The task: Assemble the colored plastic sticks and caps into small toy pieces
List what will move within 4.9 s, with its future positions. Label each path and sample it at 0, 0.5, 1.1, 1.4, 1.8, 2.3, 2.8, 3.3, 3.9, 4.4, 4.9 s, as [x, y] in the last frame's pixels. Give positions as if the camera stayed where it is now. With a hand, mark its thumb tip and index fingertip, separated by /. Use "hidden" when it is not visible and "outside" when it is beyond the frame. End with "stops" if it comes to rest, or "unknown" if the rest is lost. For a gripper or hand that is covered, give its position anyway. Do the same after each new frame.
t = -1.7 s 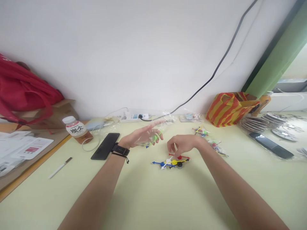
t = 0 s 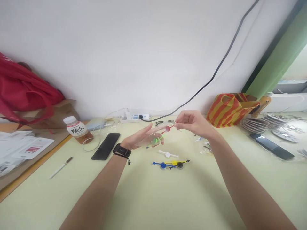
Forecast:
clear plastic zip bag: [160, 134] [162, 133] [161, 134] [159, 129] [154, 122] [155, 122] [155, 122] [159, 123] [163, 127] [162, 128] [160, 127]
red plastic arrow spinner: [167, 128] [164, 133] [161, 137] [158, 134] [153, 130] [148, 126] [148, 123] [149, 127] [154, 129] [153, 128] [151, 127]
white plastic arrow spinner: [168, 155] [168, 155] [168, 155] [168, 155] [168, 155] [167, 155] [165, 152] [171, 124] [172, 126] [165, 133] [159, 135]
left hand: [153, 122]/[169, 128] [155, 122]/[171, 127] [155, 121]/[171, 129] [159, 124]/[167, 132] [153, 121]/[153, 123] [154, 124]/[152, 125] [153, 125]/[151, 126] [153, 131]/[153, 130] [157, 136]/[156, 133] [157, 133]/[156, 131] [155, 131]/[154, 130]
right hand: [176, 126]/[178, 125] [170, 133]/[174, 133] [175, 130]/[174, 132] [178, 123]/[174, 121] [177, 157]/[178, 154] [179, 156]/[177, 155] [177, 154]/[175, 154] [179, 126]/[179, 126] [181, 121]/[181, 121] [179, 120]/[179, 120] [166, 157]/[167, 156]

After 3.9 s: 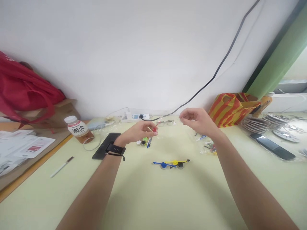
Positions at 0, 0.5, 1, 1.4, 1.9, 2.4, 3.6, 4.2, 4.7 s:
red plastic arrow spinner: [154, 129] [154, 128] [152, 127] [152, 128] [152, 130] [154, 130] [156, 130] [160, 133] [161, 134]
white plastic arrow spinner: [173, 125] [165, 133] [159, 135] [158, 135] [157, 137] [159, 138] hidden hidden hidden
blue plastic arrow spinner: [164, 165] [164, 165] [164, 165] [160, 156] [178, 112] [170, 122] [170, 132] [171, 129] [176, 124]
left hand: [158, 135]/[157, 133] [157, 133]/[157, 131] [156, 131]/[155, 129] [156, 132]/[155, 130] [155, 133]/[154, 132] [159, 134]/[157, 132] [161, 135]/[159, 133] [163, 128]/[163, 128] [163, 127]/[166, 129]
right hand: [181, 121]/[181, 121] [180, 120]/[179, 120] [167, 157]/[168, 155] [158, 160]/[161, 162] [184, 107]/[184, 109] [175, 116]/[175, 117] [174, 126]/[176, 127] [175, 123]/[176, 123] [181, 119]/[181, 118]

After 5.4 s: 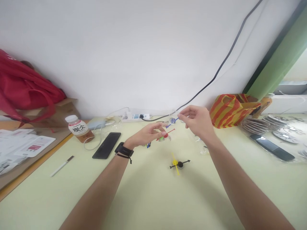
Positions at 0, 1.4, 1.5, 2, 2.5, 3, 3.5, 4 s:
clear plastic zip bag: [165, 131] [161, 130] [163, 129] [169, 136] [170, 139] stops
blue plastic arrow spinner: [173, 121] [158, 130] [160, 130] [167, 137] [167, 141] [167, 140] hidden hidden
yellow plastic arrow spinner: [175, 162] [175, 162] [175, 162] [175, 163] [175, 122] [171, 129] [167, 139] [168, 140]
left hand: [167, 133]/[170, 129] [168, 132]/[166, 131] [170, 134]/[168, 131] [175, 142]/[174, 137] [178, 146]/[175, 141] [178, 144]/[175, 141] [178, 144]/[174, 142] [178, 144]/[176, 140]
right hand: [179, 115]/[181, 117] [176, 126]/[179, 129] [175, 147]/[180, 149] [170, 162]/[174, 162] [179, 119]/[179, 118] [176, 124]/[174, 127] [176, 127]/[172, 129] [168, 127]/[172, 137]

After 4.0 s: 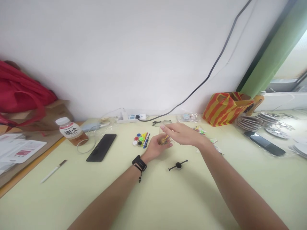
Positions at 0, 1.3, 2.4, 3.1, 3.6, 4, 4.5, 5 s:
black plastic arrow spinner: [178, 165] [169, 122] [168, 132] [167, 130] [167, 132] [168, 133] [169, 137] [167, 139]
left hand: [174, 144]/[172, 141] [173, 145]/[171, 140] [174, 146]/[171, 144] [166, 132]/[167, 126] [165, 128]/[165, 123] [168, 137]/[170, 134] [167, 135]/[169, 138] [162, 133]/[165, 135]
right hand: [162, 128]/[167, 138] [170, 124]/[168, 129] [170, 131]/[172, 134] [171, 130]/[171, 133] [172, 132]/[174, 139] [173, 134]/[171, 138] [175, 134]/[171, 136] [163, 133]/[169, 141]

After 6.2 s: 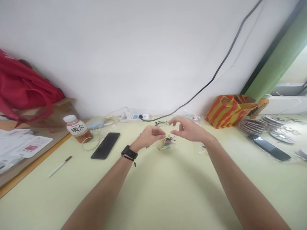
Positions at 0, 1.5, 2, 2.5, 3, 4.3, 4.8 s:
clear plastic zip bag: [167, 141] [170, 160] [170, 163] [170, 163] [171, 163] [168, 169] [170, 167]
left hand: [167, 136]/[166, 137] [166, 144]/[166, 146] [165, 147]/[166, 144] [161, 147]/[164, 146] [166, 148]/[165, 146] [168, 150]/[168, 151] [168, 149]/[168, 150]
right hand: [173, 131]/[171, 126] [173, 148]/[174, 150] [175, 146]/[173, 146] [180, 147]/[176, 147] [177, 145]/[177, 145] [171, 150]/[172, 154] [175, 149]/[177, 153]

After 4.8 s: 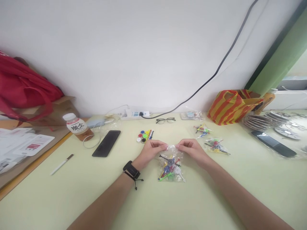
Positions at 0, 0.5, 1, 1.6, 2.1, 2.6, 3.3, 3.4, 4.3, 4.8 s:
clear plastic zip bag: [171, 165] [171, 163] [172, 161] [171, 159] [171, 158] [173, 158] [171, 159] [171, 160] [169, 161] [172, 159]
left hand: [169, 147]/[169, 147] [169, 147]/[168, 145] [168, 146]/[167, 143] [162, 143]/[165, 142] [166, 145]/[164, 140] [167, 147]/[166, 142] [168, 146]/[167, 142] stops
right hand: [176, 146]/[178, 151] [177, 146]/[178, 147] [178, 145]/[176, 144] [182, 144]/[178, 143] [181, 142]/[179, 139] [179, 142]/[178, 142] [177, 143]/[175, 144] [175, 145]/[174, 147] [176, 146]/[176, 149] [177, 146]/[175, 145]

